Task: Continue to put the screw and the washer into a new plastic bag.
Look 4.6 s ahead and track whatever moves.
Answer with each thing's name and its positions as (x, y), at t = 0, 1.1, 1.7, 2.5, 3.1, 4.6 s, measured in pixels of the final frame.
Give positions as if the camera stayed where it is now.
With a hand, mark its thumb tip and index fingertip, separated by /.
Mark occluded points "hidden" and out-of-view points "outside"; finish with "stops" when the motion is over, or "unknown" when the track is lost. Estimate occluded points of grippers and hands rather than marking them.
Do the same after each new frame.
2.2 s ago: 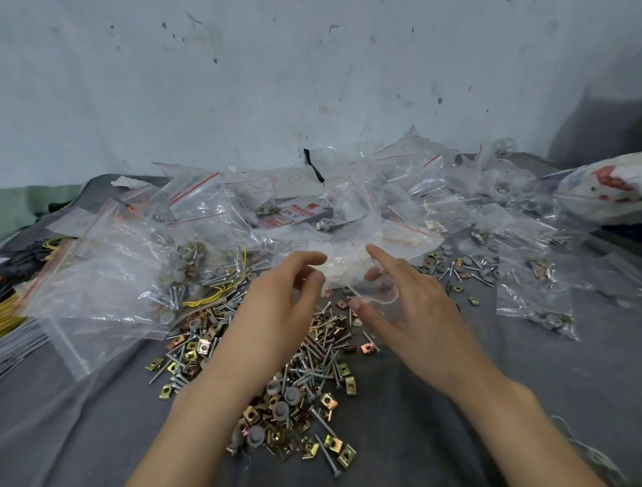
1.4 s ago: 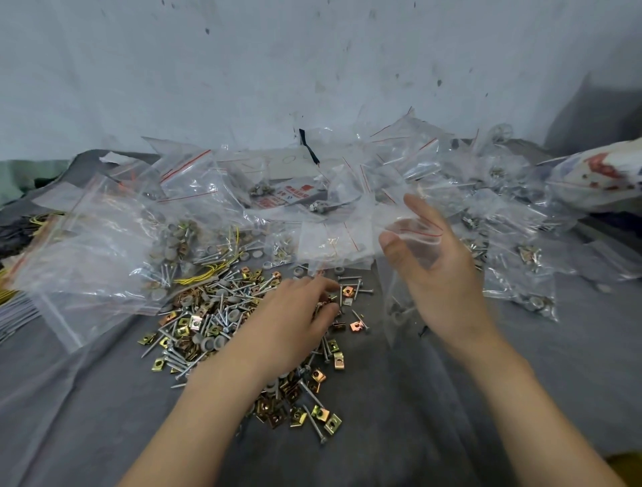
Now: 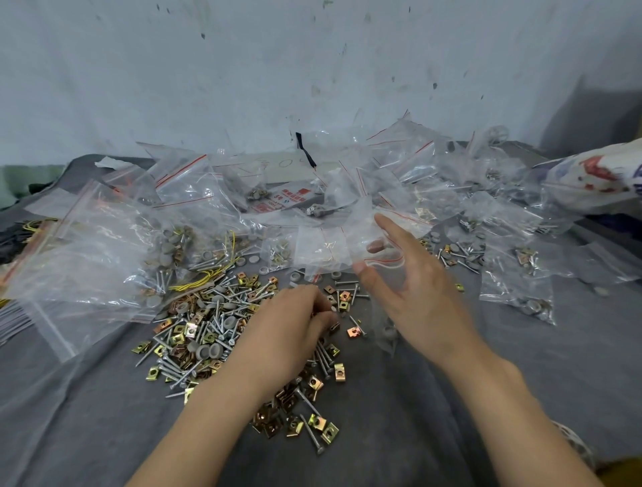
small clear zip bag with red seal: (382, 293) (375, 291) (380, 294) (390, 282) (392, 279) (365, 296)
left hand: (340, 310)/(332, 314) (341, 235)/(351, 231) (355, 246)/(368, 232) (301, 302)/(306, 297) (325, 314)/(313, 304) (336, 237)/(352, 231)
right hand: (360, 263)/(376, 214) (341, 278)/(364, 218) (350, 278)/(366, 218) (370, 249)/(389, 200) (377, 242)/(400, 196) (334, 277)/(356, 213)

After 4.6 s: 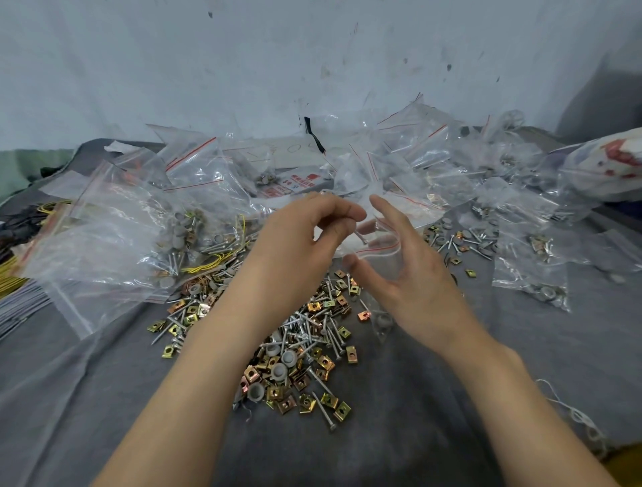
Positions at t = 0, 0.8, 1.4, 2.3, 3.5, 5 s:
small clear zip bag with red seal: (379, 278) (395, 270) (395, 273) (394, 274) (400, 272) (385, 276)
left hand: (351, 218)/(367, 213) (342, 308)/(334, 284) (339, 299)/(334, 290) (348, 328)/(344, 312) (370, 307)/(346, 293) (370, 207)/(376, 205)
right hand: (349, 259)/(371, 195) (378, 235)/(399, 184) (378, 240)/(399, 186) (378, 240)/(397, 186) (385, 232)/(405, 185) (360, 246)/(381, 191)

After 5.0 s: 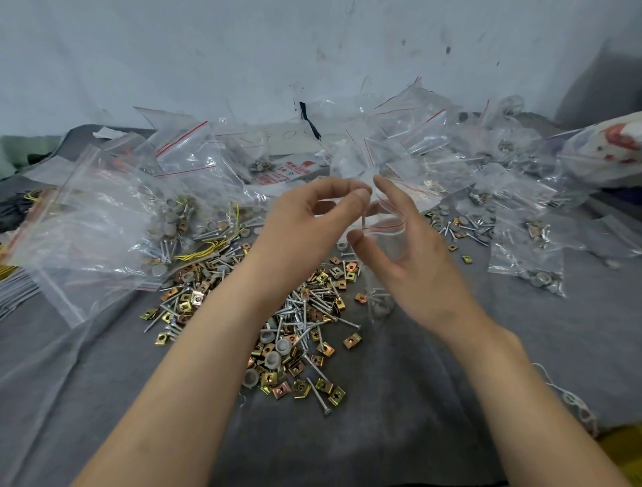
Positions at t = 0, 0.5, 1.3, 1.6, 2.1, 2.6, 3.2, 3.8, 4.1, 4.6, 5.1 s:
left hand: (365, 190)/(371, 188) (318, 195)/(327, 194) (331, 297)/(328, 283) (335, 281)/(324, 270) (326, 266)/(311, 277) (314, 253)/(305, 272) (322, 194)/(337, 178) (349, 175)/(358, 164) (322, 198)/(327, 185) (292, 265)/(292, 264) (295, 263)/(297, 258)
right hand: (354, 231)/(377, 174) (362, 228)/(382, 173) (368, 226)/(385, 173) (370, 227)/(389, 174) (371, 226)/(388, 172) (372, 223)/(392, 170) (364, 228)/(384, 173) (364, 228)/(384, 175) (367, 228)/(386, 174) (368, 224)/(387, 170) (374, 223)/(391, 171)

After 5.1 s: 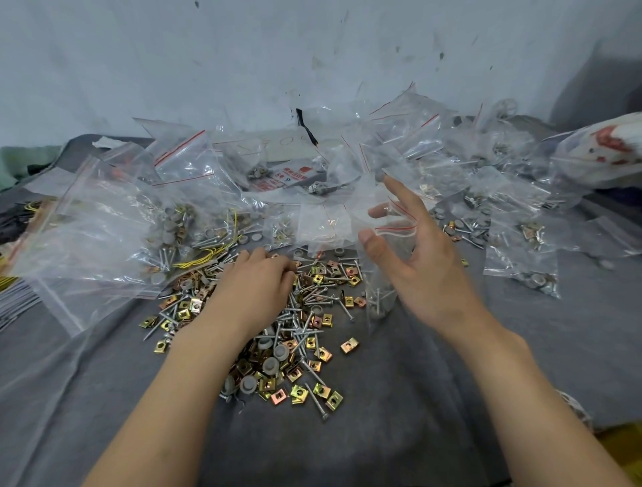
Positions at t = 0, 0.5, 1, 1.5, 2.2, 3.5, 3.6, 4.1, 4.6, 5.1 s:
small clear zip bag with red seal: (385, 265) (389, 262) (388, 263) (388, 266) (385, 268) (398, 263) (396, 263) (387, 266) (388, 266) (404, 259)
square brass clip washer: hidden hidden hidden hidden (304, 252) (323, 235) (321, 234) (333, 195) hidden hidden
left hand: (292, 269)/(295, 264) (298, 278)/(298, 269) (294, 269)/(293, 258) (296, 252)/(299, 250) (306, 256)/(313, 251) (319, 238)/(333, 224) (319, 239)/(335, 223) (324, 196)/(327, 182) (337, 173)/(346, 168) (339, 284)/(345, 276)
right hand: (368, 228)/(385, 177) (372, 226)/(389, 177) (371, 226)/(389, 176) (371, 229)/(388, 176) (366, 235)/(384, 180) (381, 229)/(401, 179) (378, 231)/(398, 179) (364, 238)/(386, 183) (366, 237)/(387, 181) (385, 223)/(409, 171)

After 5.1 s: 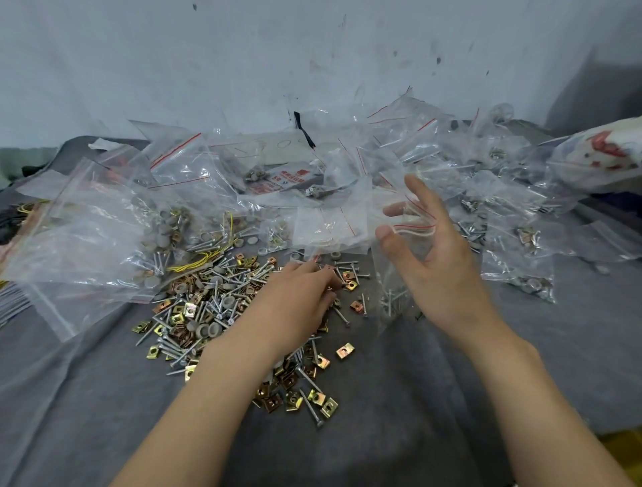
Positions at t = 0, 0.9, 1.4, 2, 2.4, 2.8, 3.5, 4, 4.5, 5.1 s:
small clear zip bag with red seal: (400, 264) (402, 265) (400, 265) (386, 269) (388, 269) (401, 266) (403, 267) (402, 268) (403, 267) (392, 269)
square brass clip washer: hidden (329, 248) (327, 244) (368, 192) hidden hidden hidden hidden hidden hidden
left hand: (335, 289)/(341, 280) (323, 246)/(327, 247) (322, 252)/(323, 238) (360, 185)/(379, 180) (339, 203)/(346, 195) (327, 278)/(328, 264) (339, 268)/(338, 264) (355, 274)/(349, 268) (362, 279)/(353, 271) (336, 211)/(349, 216)
right hand: (381, 228)/(405, 176) (385, 228)/(405, 177) (381, 230)/(403, 182) (365, 237)/(383, 186) (369, 234)/(389, 183) (385, 230)/(407, 178) (386, 231)/(408, 181) (385, 232)/(405, 182) (386, 231)/(405, 182) (372, 239)/(393, 184)

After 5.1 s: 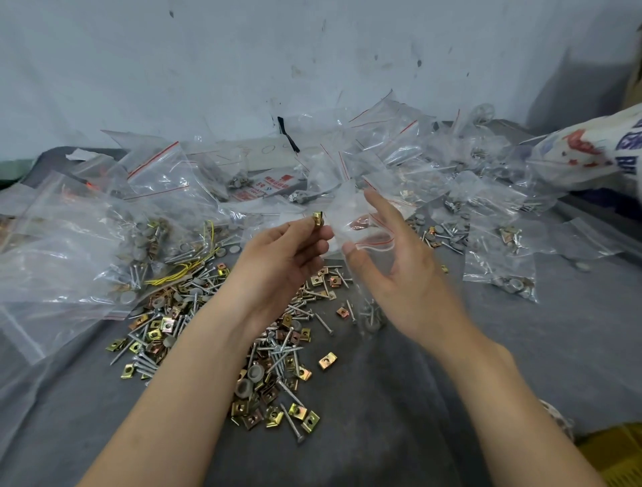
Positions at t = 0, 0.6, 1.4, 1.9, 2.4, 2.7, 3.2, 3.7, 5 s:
left hand: (312, 218)/(326, 223) (312, 186)/(326, 183) (254, 277)/(251, 277) (255, 283)/(245, 282) (245, 276)/(243, 274) (235, 273)/(234, 272) (233, 272)/(230, 280) (234, 273)/(245, 269) (261, 189)/(276, 196)
right hand: (348, 246)/(368, 190) (336, 255)/(357, 196) (339, 256)/(358, 194) (342, 255)/(362, 195) (341, 255)/(359, 194) (341, 257)/(360, 197) (341, 255)/(360, 196) (337, 258)/(356, 196) (350, 238)/(367, 186)

